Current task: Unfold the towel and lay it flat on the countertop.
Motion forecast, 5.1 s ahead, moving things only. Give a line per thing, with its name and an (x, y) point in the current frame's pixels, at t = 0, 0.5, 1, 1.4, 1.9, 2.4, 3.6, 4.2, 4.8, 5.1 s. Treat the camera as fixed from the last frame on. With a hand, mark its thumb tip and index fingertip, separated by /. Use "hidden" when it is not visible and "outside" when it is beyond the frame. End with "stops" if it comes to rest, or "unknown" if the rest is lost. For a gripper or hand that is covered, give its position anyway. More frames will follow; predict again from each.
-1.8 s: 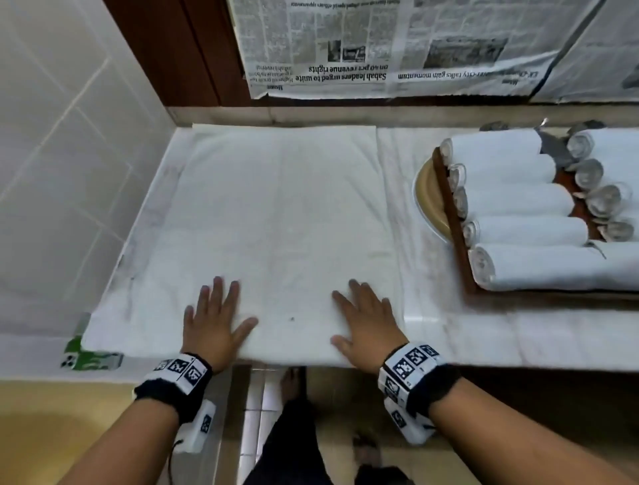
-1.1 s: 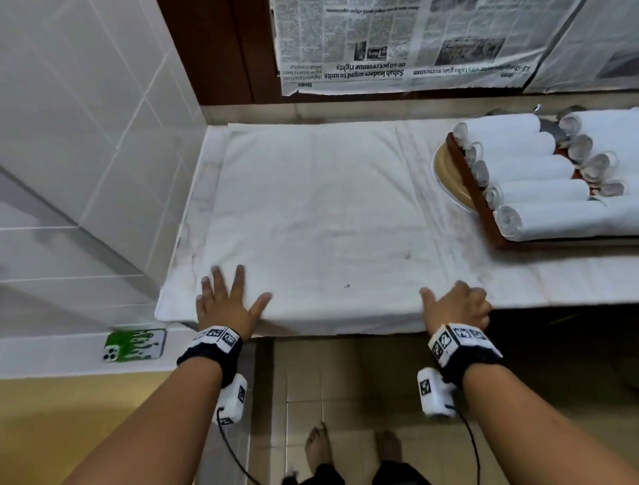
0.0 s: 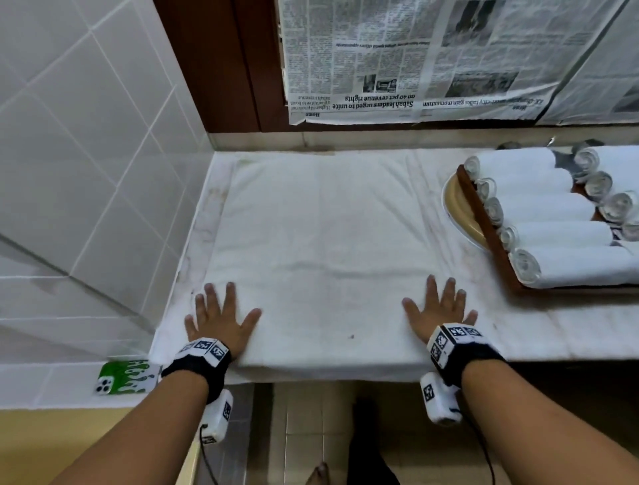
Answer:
white towel: (321, 262) (321, 251) (311, 241) (317, 235) (315, 230) (318, 224) (322, 229) (319, 228) (319, 239) (326, 251)
left hand: (259, 307)/(232, 282) (283, 271)/(259, 245) (296, 241)/(287, 215) (272, 225)/(256, 198) (304, 193)/(289, 172) (300, 172)/(286, 153) (266, 181)/(250, 163) (259, 204)/(242, 186) (260, 241)/(243, 219) (302, 244)/(285, 221)
right hand: (404, 298)/(430, 277) (358, 263)/(373, 233) (319, 242)/(332, 214) (368, 227)/(387, 202) (324, 195)/(335, 172) (331, 171)/(348, 151) (386, 178)/(402, 163) (385, 202)/(402, 188) (379, 242)/(394, 218) (366, 242)/(383, 214)

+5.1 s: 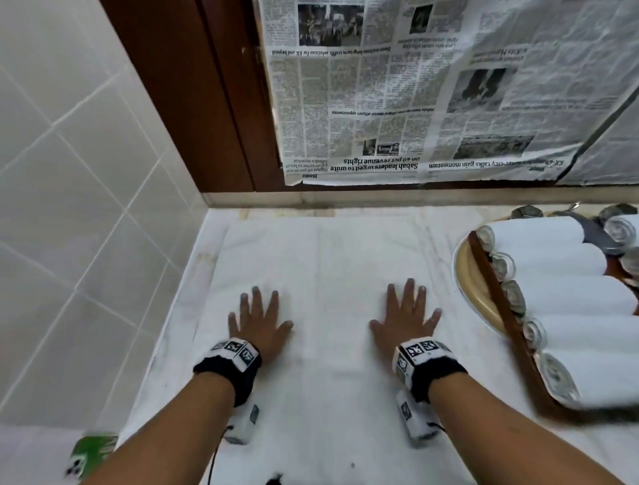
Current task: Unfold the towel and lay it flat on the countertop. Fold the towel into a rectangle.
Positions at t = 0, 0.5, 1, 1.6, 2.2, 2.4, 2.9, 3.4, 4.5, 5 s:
white towel: (319, 335) (322, 341) (304, 350) (304, 373) (316, 381) (318, 381) (318, 373) (317, 356) (308, 313) (309, 315)
left hand: (292, 327)/(275, 297) (228, 376)/(198, 346) (222, 433)/(199, 384) (226, 464)/(216, 416) (274, 463)/(266, 415) (213, 458)/(191, 416) (299, 438)/(289, 390) (305, 341)/(286, 303) (254, 263)/(230, 238) (264, 277)/(250, 252)
right hand: (365, 325)/(385, 291) (392, 340)/(411, 307) (355, 428)/(375, 377) outside/(375, 439) outside/(390, 441) outside/(461, 437) (366, 448)/(374, 393) (337, 349)/(348, 309) (372, 267)/(398, 244) (359, 291)/(377, 261)

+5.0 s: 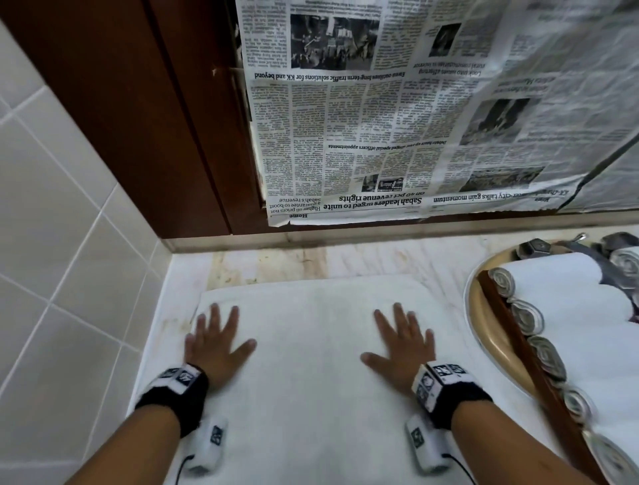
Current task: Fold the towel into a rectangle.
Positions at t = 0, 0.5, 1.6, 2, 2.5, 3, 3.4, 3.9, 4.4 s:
white towel: (312, 390) (323, 440) outside outside outside outside outside outside outside
left hand: (251, 344)/(230, 311) (298, 449)/(272, 386) outside outside outside outside outside outside outside
right hand: (368, 354)/(384, 312) (353, 454)/(365, 382) outside outside outside outside (350, 437)/(333, 412) (278, 391)/(276, 362) (281, 365)/(286, 343)

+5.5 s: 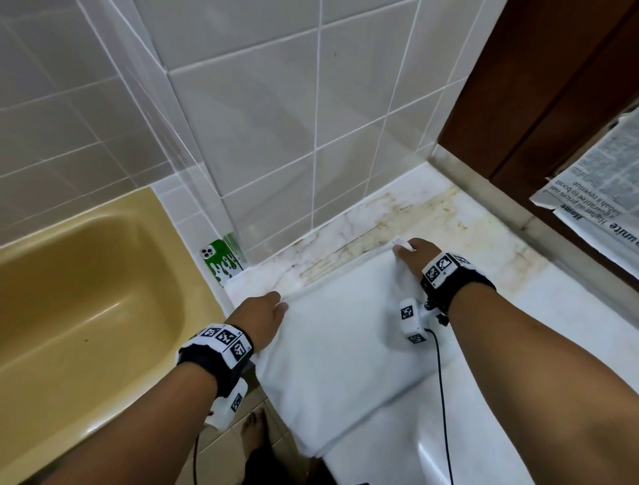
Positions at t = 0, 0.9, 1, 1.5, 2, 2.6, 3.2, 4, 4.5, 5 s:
white towel: (344, 350) (345, 335) (341, 337) (326, 380) (304, 482) outside (490, 357) (484, 309) (458, 333) (436, 374)
left hand: (283, 302)/(275, 310) (390, 259)/(400, 248) (386, 261)/(393, 253) (343, 311)/(337, 300) (293, 380)/(298, 379) (371, 333)/(371, 331) (529, 206)/(548, 202) (512, 250)/(514, 234) (453, 280)/(468, 256) (406, 340)/(424, 306)
right hand: (394, 245)/(403, 253) (421, 322)/(451, 325) (416, 327)/(447, 331) (390, 390)/(411, 405) outside outside outside (547, 297)/(576, 280) (503, 348)/(527, 322) (490, 453)/(512, 407)

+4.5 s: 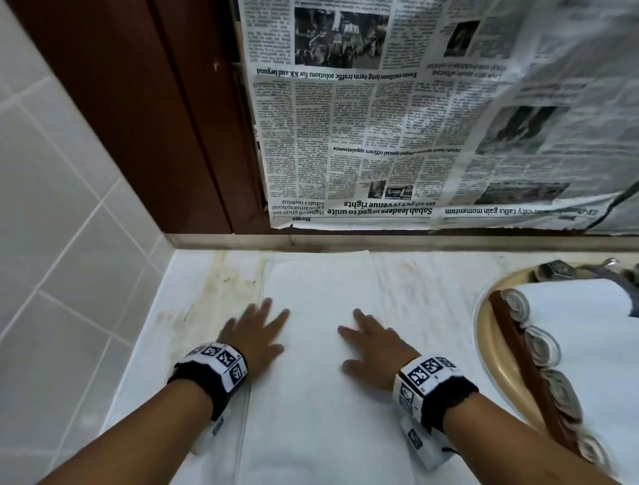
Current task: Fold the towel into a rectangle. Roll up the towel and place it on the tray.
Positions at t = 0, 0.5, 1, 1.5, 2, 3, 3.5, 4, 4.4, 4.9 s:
white towel: (319, 380) (331, 452) outside outside outside outside outside (327, 425) (330, 465) (333, 430)
left hand: (279, 339)/(274, 305) (284, 456)/(273, 400) outside outside outside outside outside (279, 445)/(279, 404) (287, 483)/(284, 440) (266, 373)/(263, 362)
right hand: (353, 359)/(349, 318) (413, 467)/(392, 406) outside outside outside outside outside (383, 409)/(397, 384) (397, 444)/(392, 438) (363, 355)/(359, 345)

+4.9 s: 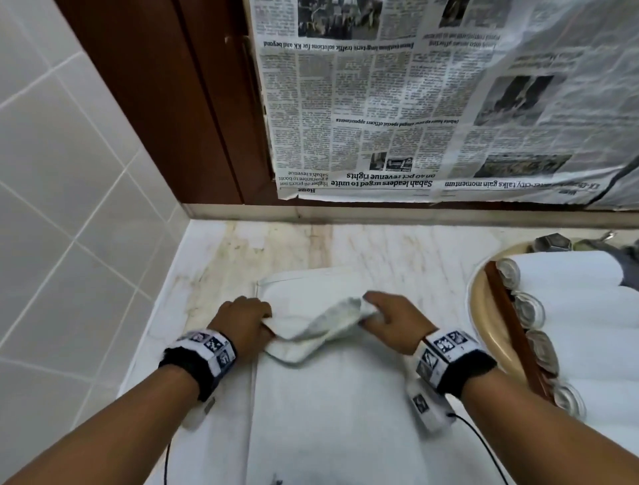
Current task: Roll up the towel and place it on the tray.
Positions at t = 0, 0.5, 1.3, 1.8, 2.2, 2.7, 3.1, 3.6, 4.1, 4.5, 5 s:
white towel: (329, 375) (323, 361) (323, 356) (319, 365) (321, 366) (326, 364) (338, 401) (325, 445) (322, 478) outside outside
left hand: (271, 325)/(269, 318) (285, 293)/(269, 292) (277, 289)/(253, 272) (287, 304)/(276, 283) (282, 310)/(272, 288) (311, 389)/(288, 348) outside/(297, 455) outside outside outside outside
right hand: (359, 311)/(356, 303) (355, 280)/(360, 285) (364, 278)/(371, 275) (334, 308)/(348, 276) (342, 330)/(358, 296) (345, 409)/(352, 352) outside/(377, 448) outside outside outside outside

